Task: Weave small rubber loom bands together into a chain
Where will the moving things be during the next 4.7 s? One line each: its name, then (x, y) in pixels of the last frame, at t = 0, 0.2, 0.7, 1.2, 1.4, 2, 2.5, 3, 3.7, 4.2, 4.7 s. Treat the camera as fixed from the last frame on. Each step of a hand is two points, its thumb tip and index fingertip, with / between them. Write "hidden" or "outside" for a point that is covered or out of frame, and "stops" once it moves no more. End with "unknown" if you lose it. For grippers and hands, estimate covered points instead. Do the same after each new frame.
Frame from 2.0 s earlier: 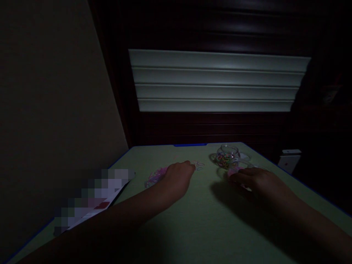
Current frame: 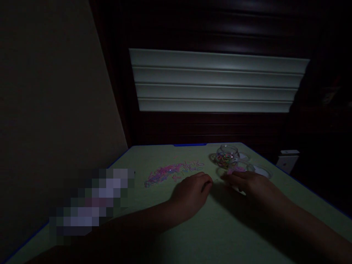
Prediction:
small pink loom band: (212, 183) (216, 183) (220, 184) (225, 177) (234, 166) (242, 166) hidden hidden hidden hidden hidden
left hand: (210, 185)/(213, 187) (212, 188)/(216, 191) (214, 191)/(218, 192) (213, 191)/(216, 194) (213, 191)/(217, 194) (213, 191)/(217, 194) (214, 191)/(217, 194) (213, 192)/(217, 194) (213, 192)/(214, 196) (188, 175)/(189, 180) (177, 175)/(179, 177)
right hand: (231, 186)/(224, 185) (230, 188)/(224, 188) (233, 188)/(229, 194) (233, 180)/(228, 181) (240, 173)/(236, 171) (250, 171)/(243, 171) (250, 171)/(242, 169) (242, 174)/(236, 172) (235, 187)/(230, 192) stops

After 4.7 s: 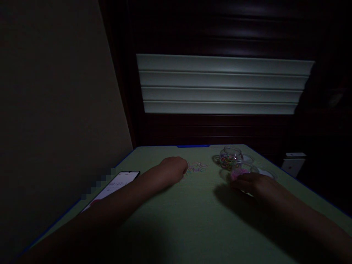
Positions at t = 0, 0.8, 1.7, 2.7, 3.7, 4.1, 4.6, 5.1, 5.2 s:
small pale loom band: hidden hidden (203, 172) (222, 181) (223, 182) (225, 182) (241, 167) (249, 166) (249, 166)
left hand: (182, 175)/(183, 177) (188, 171)/(187, 176) (203, 173)/(205, 176) (225, 179)/(220, 182) (228, 181)/(224, 184) (227, 181)/(222, 184) (223, 182)/(219, 184) stops
right hand: (240, 189)/(232, 192) (238, 189)/(232, 192) (238, 190)/(233, 194) (230, 192)/(230, 192) (228, 191)/(229, 196) (234, 189)/(232, 195) (246, 174)/(241, 171) (256, 170)/(255, 174) (256, 171)/(257, 176)

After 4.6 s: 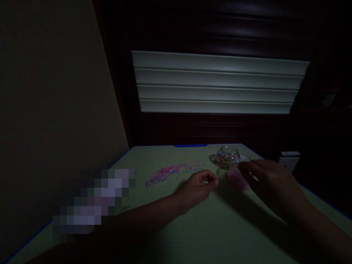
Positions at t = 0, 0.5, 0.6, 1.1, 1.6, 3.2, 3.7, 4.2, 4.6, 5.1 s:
small pale loom band: (239, 166) (246, 165) (246, 165) hidden hidden hidden hidden hidden hidden hidden
right hand: (244, 173)/(239, 170) (254, 169)/(252, 173) (254, 169)/(254, 175) (252, 169)/(249, 171) (251, 169)/(246, 167) (236, 191)/(236, 199) (236, 190)/(235, 198) (236, 190)/(235, 198) (235, 192)/(236, 198) (235, 185)/(230, 188)

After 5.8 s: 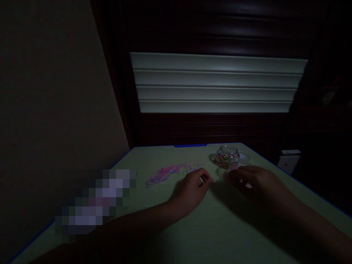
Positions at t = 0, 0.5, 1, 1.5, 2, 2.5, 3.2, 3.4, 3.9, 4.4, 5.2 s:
small pale loom band: (212, 180) (215, 181) (218, 182) (219, 183) (219, 183) (221, 183) (224, 182) (225, 181) (227, 176) (236, 165) (243, 164)
left hand: (210, 180)/(210, 182) (213, 181)/(212, 183) (213, 181)/(213, 183) (214, 184)/(216, 185) (214, 187)/(217, 188) stops
right hand: (235, 180)/(230, 181) (232, 183)/(225, 181) (234, 183)/(229, 186) (230, 191)/(226, 190) (232, 189)/(229, 195) (235, 188)/(232, 194) (235, 186)/(231, 192) (235, 187)/(231, 192) (235, 181)/(233, 187) (242, 172)/(237, 171) (249, 169)/(246, 171)

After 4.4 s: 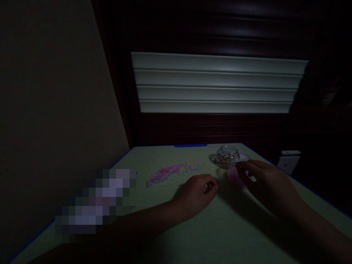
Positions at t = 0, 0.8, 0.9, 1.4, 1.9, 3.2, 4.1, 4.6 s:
left hand: (215, 189)/(217, 191) (215, 189)/(216, 190) (215, 189)/(216, 190) (214, 189)/(216, 190) (215, 189)/(216, 191) (212, 185)/(214, 188) (185, 168)/(185, 172) (184, 169)/(184, 173)
right hand: (242, 173)/(237, 172) (249, 170)/(246, 172) (249, 169)/(246, 171) (248, 170)/(243, 166) (239, 174)/(236, 174) (234, 193)/(235, 199) stops

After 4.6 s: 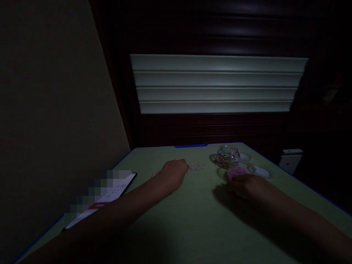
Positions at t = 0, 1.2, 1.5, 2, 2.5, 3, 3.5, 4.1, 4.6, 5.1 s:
small pink loom band: hidden hidden hidden (212, 182) (214, 182) (218, 183) (220, 183) (221, 183) (223, 182) (229, 176)
left hand: (183, 170)/(184, 174) (191, 171)/(192, 175) (201, 175)/(202, 179) (210, 183)/(211, 185) (211, 183)/(213, 186) (215, 187)/(217, 189) (216, 189)/(217, 191) (216, 189)/(218, 192) (216, 188)/(217, 192) (214, 188)/(215, 192)
right hand: (231, 194)/(232, 200) (230, 194)/(231, 200) (231, 194)/(232, 199) (233, 185)/(232, 192) (231, 185)/(227, 189) (229, 191)/(228, 195) (232, 187)/(229, 193) (231, 185)/(229, 192) (231, 183)/(230, 192) (233, 180)/(231, 184)

